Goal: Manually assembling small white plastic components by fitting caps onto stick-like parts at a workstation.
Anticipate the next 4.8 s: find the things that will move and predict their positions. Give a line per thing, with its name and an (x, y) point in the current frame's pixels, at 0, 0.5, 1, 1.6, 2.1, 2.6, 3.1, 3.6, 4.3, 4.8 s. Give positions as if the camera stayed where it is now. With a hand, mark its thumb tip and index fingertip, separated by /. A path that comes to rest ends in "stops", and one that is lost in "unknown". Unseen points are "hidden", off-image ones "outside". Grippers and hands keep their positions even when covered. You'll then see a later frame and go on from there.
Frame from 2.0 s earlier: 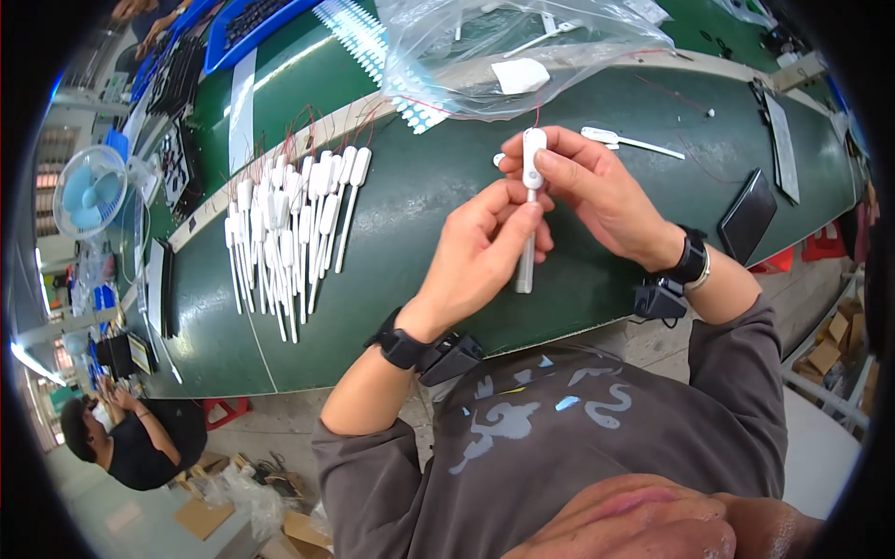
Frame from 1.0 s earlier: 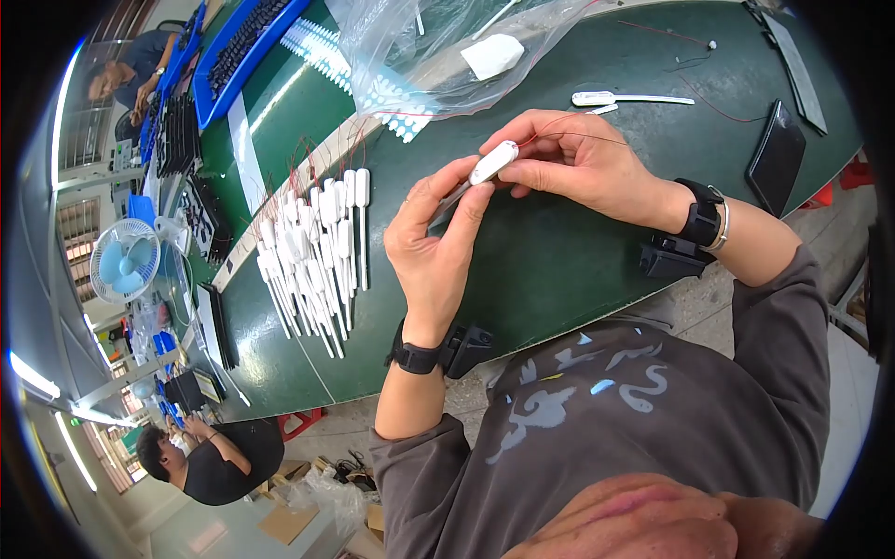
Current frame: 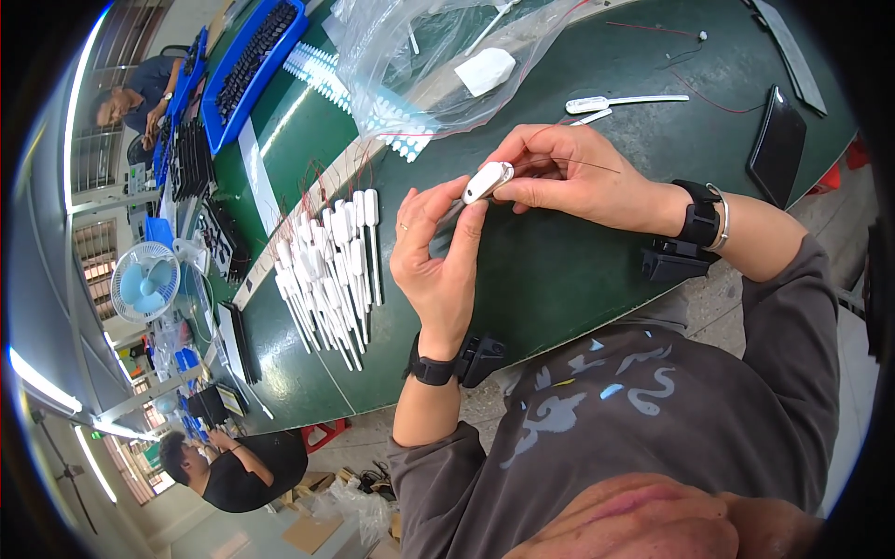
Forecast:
white plastic stick assembly with red wires: (461, 203) (459, 206) (464, 208) (467, 207) (459, 206) (463, 206) (471, 209) (476, 225) (488, 239) (489, 241)
left hand: (477, 206)/(463, 187) (475, 208)/(459, 187) (481, 210)/(466, 189) (482, 210)/(468, 188) (474, 208)/(459, 187) (474, 210)/(460, 188) (483, 211)/(472, 191) (500, 217)/(483, 196) (512, 231)/(495, 213) (517, 232)/(496, 215)
right hand: (507, 194)/(487, 179) (507, 191)/(488, 176) (507, 188)/(489, 177) (506, 193)/(487, 180) (511, 173)/(490, 157) (511, 167)/(500, 162) (507, 165)/(512, 165) (517, 197)/(504, 177) (524, 225)/(514, 204) (527, 225)/(518, 203)

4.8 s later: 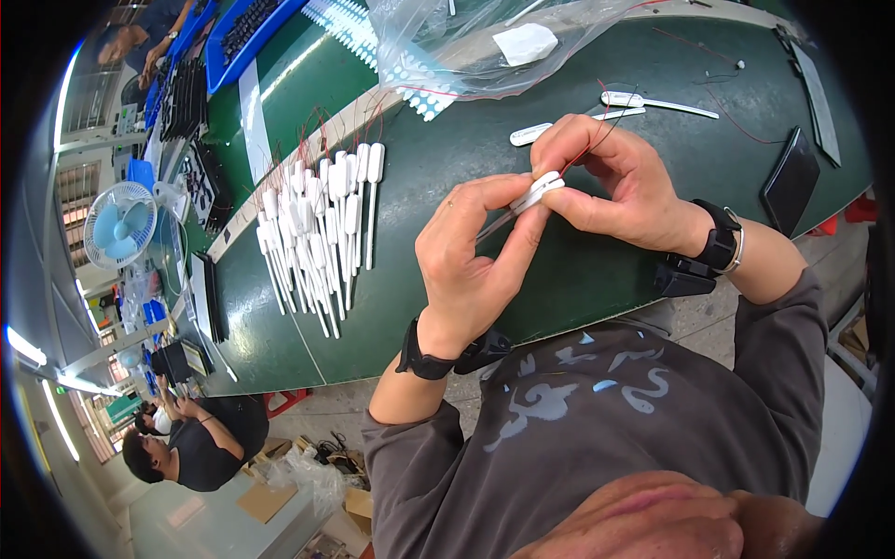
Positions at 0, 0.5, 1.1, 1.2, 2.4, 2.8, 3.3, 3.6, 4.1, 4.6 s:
white plastic stick assembly with red wires: (509, 214) (508, 216) (503, 192) (505, 190) (500, 200) (506, 208) (505, 168) (486, 158) (483, 146) (531, 142)
left hand: (538, 210)/(523, 187) (537, 208)/(521, 185) (507, 192)/(504, 179) (502, 189)/(504, 178) (524, 202)/(514, 178) (530, 201)/(517, 175) (499, 180)/(501, 158) (495, 174)/(503, 151) (471, 153)/(476, 140) (490, 131)/(502, 138)
right hand: (553, 203)/(547, 179) (553, 198)/(544, 173) (544, 188)/(529, 167) (544, 190)/(527, 168) (547, 201)/(534, 172) (550, 190)/(538, 161) (592, 112)/(566, 77) (544, 177)/(531, 167) (539, 189)/(528, 178) (563, 154)/(550, 148)

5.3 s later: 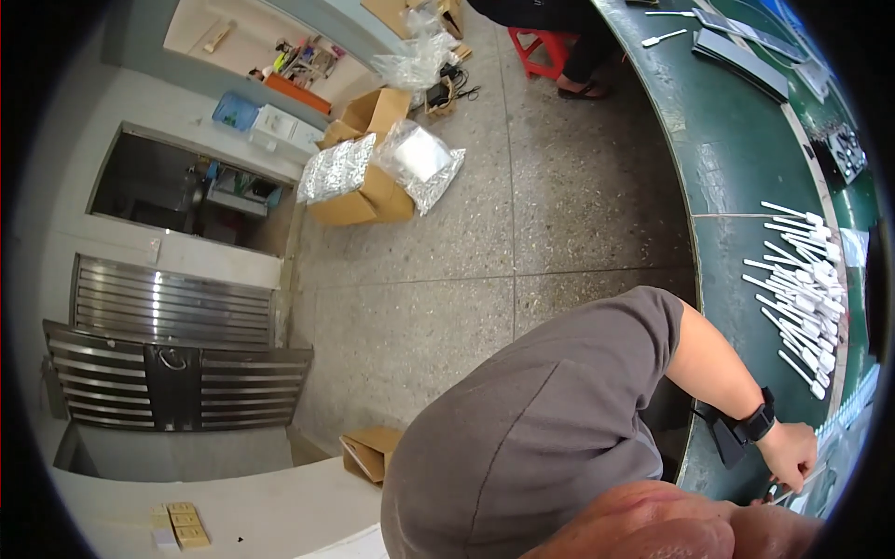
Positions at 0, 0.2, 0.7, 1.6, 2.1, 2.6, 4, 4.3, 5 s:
white plastic stick assembly with red wires: (779, 495) (775, 488) (777, 481) (779, 467) (779, 468) (776, 473) (769, 476) (774, 480) (781, 482)
left hand: (791, 489)/(785, 486) (790, 491)/(784, 489) (804, 480)/(801, 473) (790, 465)/(802, 449) (803, 444)/(803, 448) (799, 455)/(805, 455) (778, 464)/(778, 467) (789, 463)/(797, 459) (798, 463)/(824, 442)
right hand: (769, 507)/(758, 504) (770, 510)/(754, 511) (790, 459)/(779, 461) (760, 489)/(767, 475) (757, 496)/(765, 480) (754, 507)/(765, 483) (752, 511)/(758, 491) (757, 513)/(762, 493) (757, 509)/(769, 501)

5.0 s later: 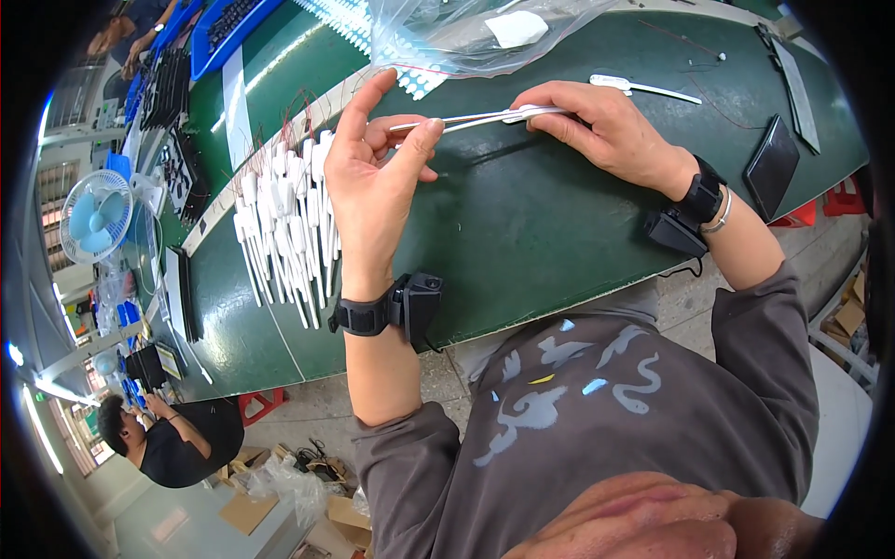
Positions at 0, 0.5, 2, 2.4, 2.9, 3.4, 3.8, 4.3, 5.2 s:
white plastic stick assembly with red wires: (482, 119) (494, 111) (485, 110) (478, 121) (482, 117) (490, 124) (545, 83) (553, 78) (552, 71)
left hand: (434, 127)/(394, 82) (434, 127)/(384, 72) (415, 132)/(380, 79) (409, 136)/(373, 78) (427, 132)/(379, 78) (439, 123)/(411, 84) (487, 132)/(497, 130) (522, 149)/(533, 158) (502, 149)/(503, 140)
right hand: (541, 123)/(522, 106) (552, 116)/(535, 94) (553, 113)/(541, 97) (553, 117)/(537, 102) (551, 121)/(537, 103) (544, 140)/(524, 144) (546, 95)/(520, 110) (543, 88)/(519, 94) (549, 83)/(516, 87)

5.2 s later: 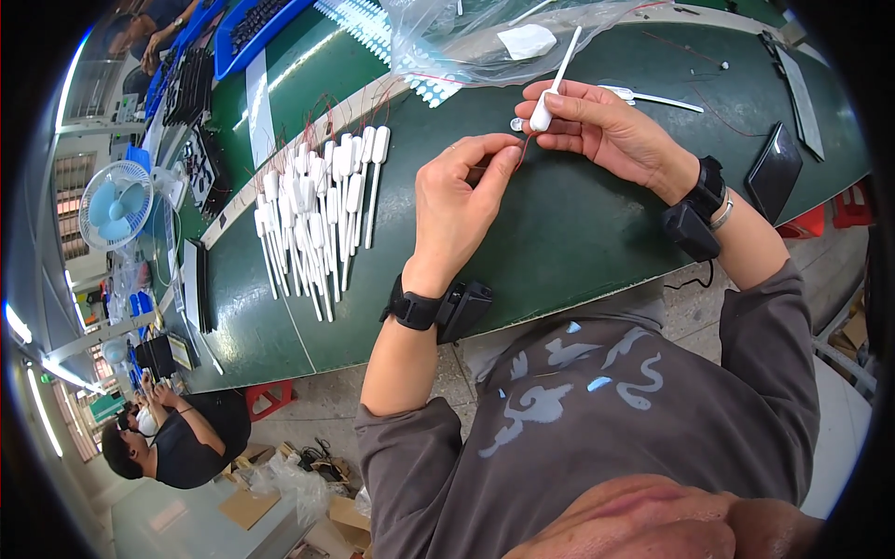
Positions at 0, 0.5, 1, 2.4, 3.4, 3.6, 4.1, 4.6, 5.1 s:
white plastic stick assembly with red wires: (558, 81) (555, 82) (558, 77) (520, 100) (503, 152) (502, 152) (501, 144) (499, 164) (496, 152)
left hand: (511, 154)/(512, 145) (515, 158)/(516, 149) (514, 163)/(515, 154) (497, 153)/(493, 142) (431, 120)/(434, 118) (426, 120)/(432, 115) (407, 117)/(424, 104) (423, 119)/(435, 105) (411, 120)/(424, 104)
right hand: (555, 93)/(525, 96) (552, 95)/(522, 99) (555, 90)/(526, 89) (538, 136)/(512, 129) (538, 172)/(515, 181) (537, 171)/(514, 179) (538, 165)/(517, 177) (543, 179)/(529, 196) (542, 160)/(535, 185)

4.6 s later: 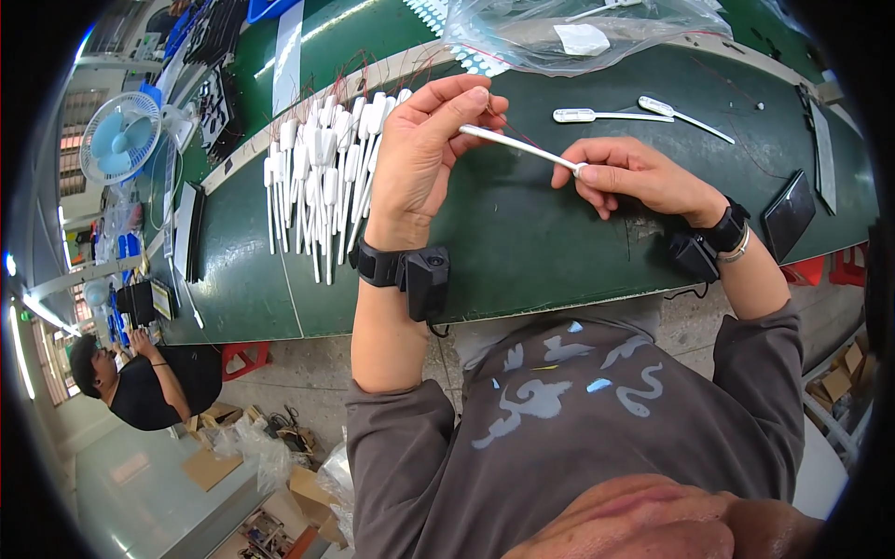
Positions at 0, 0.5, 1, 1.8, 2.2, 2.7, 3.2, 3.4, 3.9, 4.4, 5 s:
white plastic stick assembly with red wires: (538, 151) (538, 138) (546, 124) (544, 125) (543, 127) (556, 154) (613, 80) (610, 70) (605, 75) stops
left hand: (471, 90)/(482, 80) (459, 88)/(472, 77) (480, 85)/(470, 56) (477, 87)/(478, 67) (484, 86)/(472, 60) (502, 99)/(499, 78) (584, 164)/(577, 170) (590, 175)/(576, 174) (590, 180)/(578, 189) stops
right hand: (579, 173)/(559, 188) (582, 155)/(569, 178) (587, 140)/(570, 163) (584, 144)/(567, 164) (586, 142)/(567, 169) (573, 159)/(561, 190) (625, 79)/(589, 80) (620, 79)/(585, 83) (616, 84)/(584, 93) (614, 86)/(585, 95) (610, 88)/(582, 96)

